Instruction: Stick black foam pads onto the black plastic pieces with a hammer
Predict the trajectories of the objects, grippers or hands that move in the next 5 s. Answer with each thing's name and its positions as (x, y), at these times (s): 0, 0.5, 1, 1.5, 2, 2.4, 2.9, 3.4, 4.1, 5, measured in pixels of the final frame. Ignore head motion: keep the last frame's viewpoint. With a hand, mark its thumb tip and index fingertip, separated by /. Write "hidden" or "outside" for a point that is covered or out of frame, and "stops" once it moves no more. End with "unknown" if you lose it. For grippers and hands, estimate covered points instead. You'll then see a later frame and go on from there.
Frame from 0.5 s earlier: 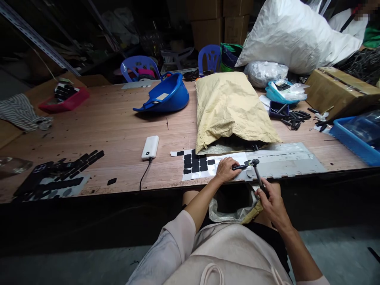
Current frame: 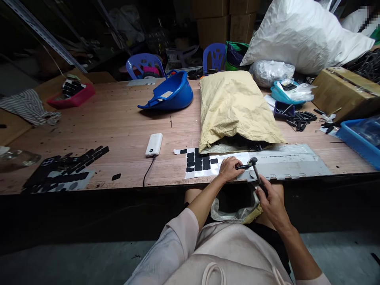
small mallet with black and yellow head: (257, 174) (268, 172) (272, 171) (271, 170) (270, 170) (271, 170) (269, 170) (269, 170) (259, 176) (268, 173)
black plastic piece: (242, 167) (241, 167) (242, 165) (249, 183) hidden hidden hidden hidden hidden hidden
black plastic piece: hidden hidden hidden hidden hidden hidden (231, 156) (241, 166) stops
left hand: (242, 170)/(242, 167) (242, 169)/(242, 166) (240, 164)/(241, 167) (247, 185)/(247, 183) (245, 177)/(246, 174) (218, 141)/(216, 142) (230, 159)/(231, 157) (241, 168)/(241, 166) stops
right hand: (257, 187)/(257, 174) (267, 184)/(269, 171) (271, 181)/(272, 170) (270, 181)/(273, 169) (270, 181)/(272, 170) (270, 181)/(272, 170) (270, 182)/(271, 170) (270, 182)/(272, 169) (259, 188)/(258, 176) (269, 184)/(270, 173)

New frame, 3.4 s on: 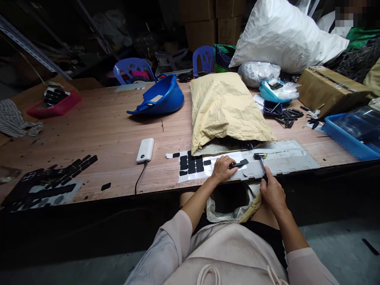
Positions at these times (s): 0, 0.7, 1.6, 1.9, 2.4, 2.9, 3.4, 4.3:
small mallet with black and yellow head: (263, 168) (253, 174) (262, 171) stops
black plastic piece: (235, 165) (236, 165) (237, 165) (238, 164) (240, 172) hidden hidden hidden
left hand: (236, 168)/(236, 166) (236, 168)/(236, 165) (238, 168)/(236, 165) (235, 163)/(236, 166) (238, 171)/(237, 173) (244, 211)/(246, 203) (221, 141)/(221, 142) (237, 170)/(237, 166)
right hand: (264, 179)/(266, 167) (253, 186)/(252, 175) (263, 182)/(264, 170) stops

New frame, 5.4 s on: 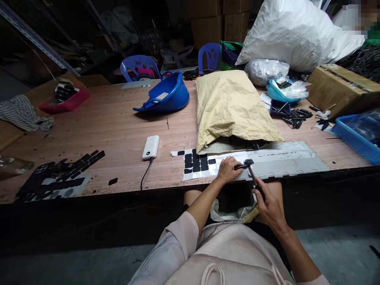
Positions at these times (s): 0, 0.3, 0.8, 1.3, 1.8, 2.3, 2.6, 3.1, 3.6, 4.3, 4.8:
small mallet with black and yellow head: (253, 177) (261, 172) (268, 170) (268, 170) (268, 170) (267, 170) (266, 170) (266, 170) (267, 171) (255, 176) (254, 175)
black plastic piece: (240, 167) (242, 166) (245, 164) (244, 164) (246, 207) hidden hidden hidden hidden hidden hidden
black plastic piece: hidden hidden hidden hidden hidden hidden hidden (225, 144) (242, 167) stops
left hand: (242, 169)/(243, 166) (242, 169)/(243, 166) (240, 164)/(242, 167) (240, 163)/(240, 169) (244, 208)/(241, 208) (249, 198)/(247, 201) (235, 143)/(233, 139) (226, 146)/(228, 144) (241, 169)/(242, 166) stops
right hand: (256, 190)/(254, 176) (262, 185)/(262, 173) (269, 183)/(269, 171) (269, 183)/(270, 171) (269, 182)/(269, 171) (269, 183)/(268, 171) (269, 183)/(268, 171) (269, 184)/(268, 171) (269, 183)/(268, 171) (257, 190)/(257, 177) (256, 190)/(255, 177)

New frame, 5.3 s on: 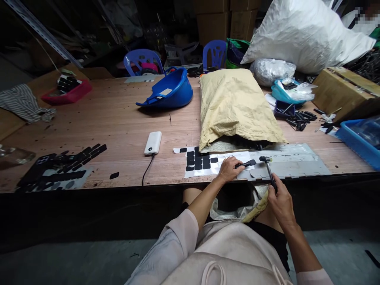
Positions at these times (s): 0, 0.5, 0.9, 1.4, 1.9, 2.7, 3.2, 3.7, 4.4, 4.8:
small mallet with black and yellow head: (270, 172) (269, 172) (268, 172) (268, 172) (268, 172) (269, 173) (258, 178) (253, 177) (267, 173) (267, 173)
black plastic piece: (243, 165) (244, 164) (248, 181) hidden hidden hidden hidden hidden hidden hidden
left hand: (243, 167)/(243, 165) (241, 165)/(242, 167) (244, 181)/(244, 183) (243, 202)/(245, 200) (232, 141)/(231, 141) (242, 170)/(242, 167) (244, 170)/(244, 167) (244, 170)/(244, 167) (240, 163)/(241, 166) (239, 162)/(237, 169)
right hand: (270, 184)/(271, 173) (270, 185)/(270, 173) (269, 185)/(269, 173) (270, 185)/(269, 173) (269, 185)/(269, 174) (268, 185)/(270, 172) (258, 192)/(259, 180) (254, 191)/(253, 179) (268, 186)/(269, 174) (268, 186)/(268, 173)

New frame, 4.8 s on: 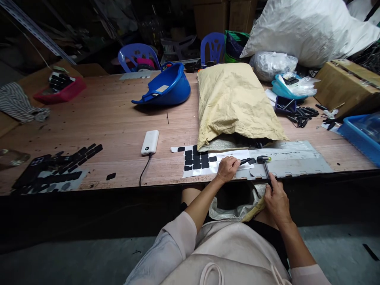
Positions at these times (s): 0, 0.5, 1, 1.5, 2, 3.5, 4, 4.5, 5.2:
small mallet with black and yellow head: (267, 172) (267, 172) (267, 171) (266, 171) (286, 157) (287, 171) (289, 160) (278, 167) (260, 180)
black plastic piece: (243, 162) (240, 198) hidden hidden hidden hidden hidden hidden hidden
left hand: (238, 160)/(237, 168) (236, 197)/(235, 200) (246, 193)/(247, 195) (227, 134)/(225, 130) (230, 121)/(227, 126) (239, 153)/(239, 152) (237, 164)/(237, 162) (243, 172)/(243, 169) (243, 172)/(243, 169)
right hand: (268, 185)/(268, 172) (268, 185)/(268, 172) (268, 185)/(269, 172) (268, 186)/(268, 173) (286, 169)/(287, 163) (280, 137)/(279, 133) (286, 169)/(286, 168) unknown

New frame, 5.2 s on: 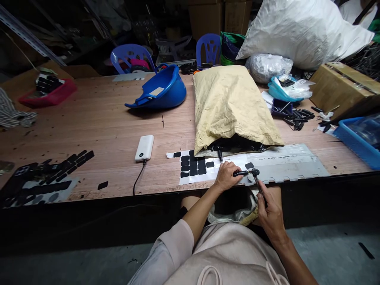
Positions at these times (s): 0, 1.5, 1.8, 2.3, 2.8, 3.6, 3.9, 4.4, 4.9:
small mallet with black and yellow head: (258, 185) (264, 178) (264, 179) (264, 178) (264, 179) (265, 180) (254, 182) (249, 184) (261, 179)
black plastic piece: (240, 173) (240, 172) (243, 207) hidden hidden hidden hidden hidden hidden
black plastic piece: (220, 154) (220, 154) (220, 154) (220, 154) (217, 159) (238, 173) stops
left hand: (241, 176)/(241, 173) (240, 176)/(240, 172) (242, 208)/(243, 203) (240, 192)/(239, 194) (217, 162)/(216, 160) (239, 175)/(240, 171) stops
right hand: (258, 195)/(257, 179) (266, 188)/(264, 174) (265, 188)/(264, 174) (265, 187)/(264, 173) (264, 188)/(263, 173) (263, 188)/(263, 175) (254, 192)/(253, 178) (250, 193)/(247, 179) (264, 188)/(261, 175)

